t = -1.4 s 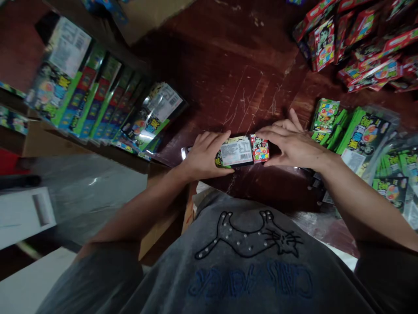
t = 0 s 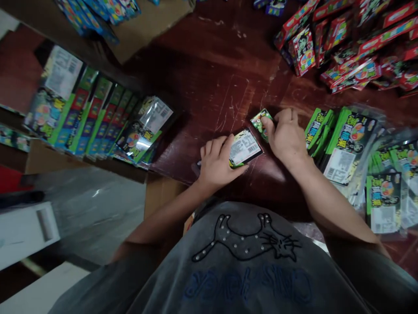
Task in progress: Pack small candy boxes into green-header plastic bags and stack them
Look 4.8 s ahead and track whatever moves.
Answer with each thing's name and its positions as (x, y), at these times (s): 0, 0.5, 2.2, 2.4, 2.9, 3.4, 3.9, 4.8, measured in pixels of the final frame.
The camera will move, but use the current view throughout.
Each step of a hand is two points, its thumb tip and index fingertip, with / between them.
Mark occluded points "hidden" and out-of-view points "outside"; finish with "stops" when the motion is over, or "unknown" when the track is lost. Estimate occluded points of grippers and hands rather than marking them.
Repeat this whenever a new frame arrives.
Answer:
green-header plastic bag: (234, 153) (231, 150) (139, 121) stops
green candy box: (263, 123) (265, 136) hidden hidden hidden hidden hidden hidden
green-header plastic bag: (348, 147) (348, 147) (348, 147) (348, 147) (335, 139) (283, 146) (233, 171) (236, 161)
left hand: (244, 165)/(231, 135) (241, 166)/(232, 131) (187, 130)/(175, 96) (294, 145)/(294, 123) (324, 138)/(337, 124) (283, 146)/(276, 140) (237, 170)/(234, 161) (195, 58)/(153, 1)
right hand: (263, 117)/(276, 114) (263, 130)/(266, 118) unknown

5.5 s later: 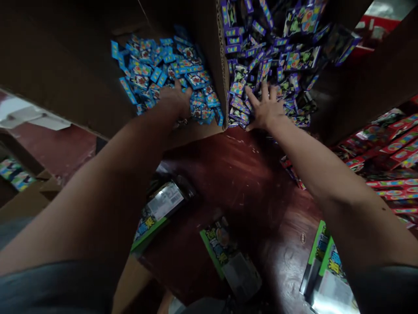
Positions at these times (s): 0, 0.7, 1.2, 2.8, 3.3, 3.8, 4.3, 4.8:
green-header plastic bag: (229, 257) (229, 257) (229, 257) (229, 257) (229, 257) (229, 257) (226, 253) (216, 269)
blue candy box: hidden hidden (268, 205) (268, 258) (268, 258) (268, 258) (268, 258) (261, 248)
purple candy box: hidden hidden (278, 163) (289, 229) (280, 233) (280, 233) (280, 233) (277, 249)
purple candy box: hidden (244, 150) (247, 171) stops
purple candy box: hidden (242, 139) (247, 150) stops
red candy box: hidden hidden hidden (310, 198) (311, 195) (305, 259) (297, 244) (297, 244)
green candy box: hidden hidden hidden hidden hidden (398, 280) (357, 262) (318, 245)
left hand: (211, 107)/(191, 92) (234, 179)/(253, 168) (250, 223)/(262, 198) (298, 220)/(295, 197) (315, 210)/(312, 187) (295, 255)/(324, 270) (212, 293)/(239, 274) (221, 298)/(239, 263)
right hand: (238, 110)/(253, 93) (255, 143)/(251, 139) (269, 182)/(275, 156) (364, 280)/(356, 251) outside (392, 276)/(404, 255) (298, 292)/(299, 219) (269, 286)/(258, 227)

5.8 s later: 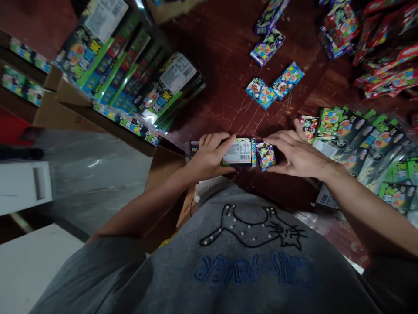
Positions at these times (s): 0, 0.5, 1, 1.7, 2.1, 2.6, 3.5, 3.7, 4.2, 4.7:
green-header plastic bag: (225, 153) (234, 151) (238, 148) (236, 146) (237, 146) (241, 148) (233, 150) stops
purple candy box: (266, 154) (265, 146) (258, 148) hidden hidden hidden hidden hidden hidden hidden
red candy box: (308, 127) (308, 127) (308, 127) (266, 148) (265, 148) (265, 149) (259, 151) hidden hidden hidden
green candy box: (330, 122) (330, 122) (307, 136) (279, 153) (281, 151) (301, 135) (271, 158) (268, 152) (268, 151) (278, 140)
left hand: (234, 168)/(237, 136) (242, 169)/(241, 134) (242, 167)/(243, 134) (244, 166)/(244, 131) (245, 165)/(249, 131) (261, 165)/(275, 142) (246, 169)/(248, 134) stops
right hand: (267, 168)/(260, 139) (265, 159)/(269, 133) (286, 160)/(304, 106) (266, 168)/(262, 131) (273, 172)/(274, 123) (300, 140)/(296, 122) (275, 171)/(263, 143) (271, 166)/(259, 139) (271, 165)/(267, 140) (270, 158)/(281, 136)

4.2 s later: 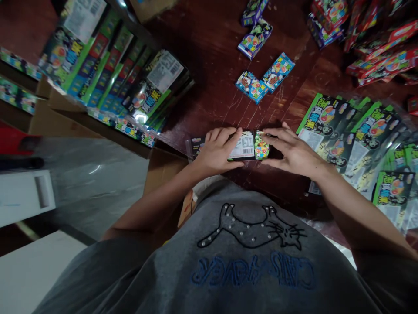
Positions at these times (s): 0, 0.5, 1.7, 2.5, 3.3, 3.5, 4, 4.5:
green-header plastic bag: (224, 147) (225, 146) (224, 153) (223, 148) (220, 149) (190, 107) (146, 87) (146, 87)
green-header plastic bag: (317, 121) (317, 121) (317, 121) (317, 121) (317, 121) (317, 121) (315, 131) (313, 132)
green candy box: (262, 146) (272, 134) (266, 146) (258, 146) hidden hidden hidden hidden
left hand: (242, 164)/(241, 129) (244, 166)/(242, 129) (243, 172)/(240, 136) (242, 166)/(237, 132) (244, 166)/(239, 135) (216, 122)/(187, 78) (303, 131)/(300, 114) (315, 119)/(315, 117)
right hand: (265, 159)/(260, 135) (264, 153)/(274, 129) (254, 168)/(255, 166) (260, 162)/(252, 137) (253, 154)/(250, 150) (299, 135)/(309, 108) (305, 134)/(328, 98) (311, 129)/(328, 97)

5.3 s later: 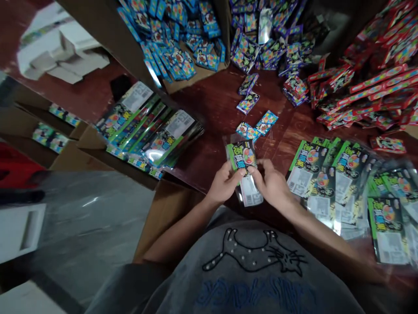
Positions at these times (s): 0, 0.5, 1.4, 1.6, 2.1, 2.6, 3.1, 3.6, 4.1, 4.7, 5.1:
green-header plastic bag: (244, 170) (231, 166) (217, 167) (213, 169) (209, 166) (211, 167) (211, 167) (213, 173) (221, 188) (218, 187) (218, 186)
blue candy box: (248, 132) (248, 132) (248, 132) (248, 132) (244, 134) (263, 153) (268, 167) (242, 172) (242, 171) (246, 161) (253, 163)
purple candy box: (248, 102) (248, 102) (248, 102) (248, 102) (235, 129) (247, 156) (254, 169) (255, 171) (257, 173) stops
left hand: (247, 169)/(244, 163) (226, 160)/(226, 161) (221, 169)/(216, 167) (212, 164)/(213, 163) (216, 171)/(194, 155) (245, 166)/(247, 136) (254, 181)/(259, 147) (204, 199)/(221, 171) (218, 196)/(233, 181) (228, 204)/(223, 172) (224, 200)/(220, 169)
right hand: (249, 166)/(254, 162) (242, 160)/(246, 167) (222, 170)/(227, 160) (226, 142)/(226, 131) (238, 143)/(227, 109) (260, 163)/(255, 136) (262, 182)/(262, 145) (238, 187)/(230, 159) (251, 187)/(247, 169) (248, 177)/(248, 157) (251, 177)/(253, 158)

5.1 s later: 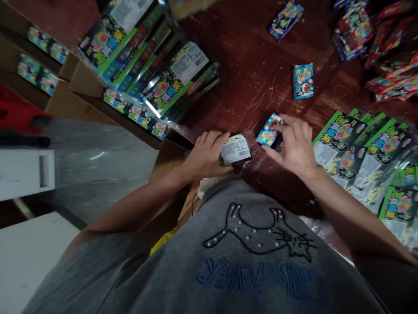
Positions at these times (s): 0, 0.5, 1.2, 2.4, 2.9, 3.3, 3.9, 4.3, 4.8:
green-header plastic bag: (224, 153) (227, 151) (242, 143) (222, 143) (222, 143) (222, 143) (235, 146) stops
blue candy box: (270, 130) (258, 152) hidden hidden hidden hidden hidden hidden hidden
purple candy box: (278, 144) (275, 153) hidden hidden hidden hidden hidden hidden hidden
red candy box: hidden hidden hidden (305, 139) (293, 146) (285, 143) (271, 148) hidden hidden
green candy box: hidden hidden hidden hidden (312, 152) (299, 149) (281, 151) stops
left hand: (230, 167)/(230, 134) (233, 168)/(240, 136) (258, 156)/(276, 126) (301, 148)/(312, 125) (286, 159)/(308, 124) (270, 163)/(293, 115) (243, 161)/(254, 133) stops
right hand: (264, 146)/(270, 126) (271, 173)/(271, 133) (324, 146)/(336, 121) unknown

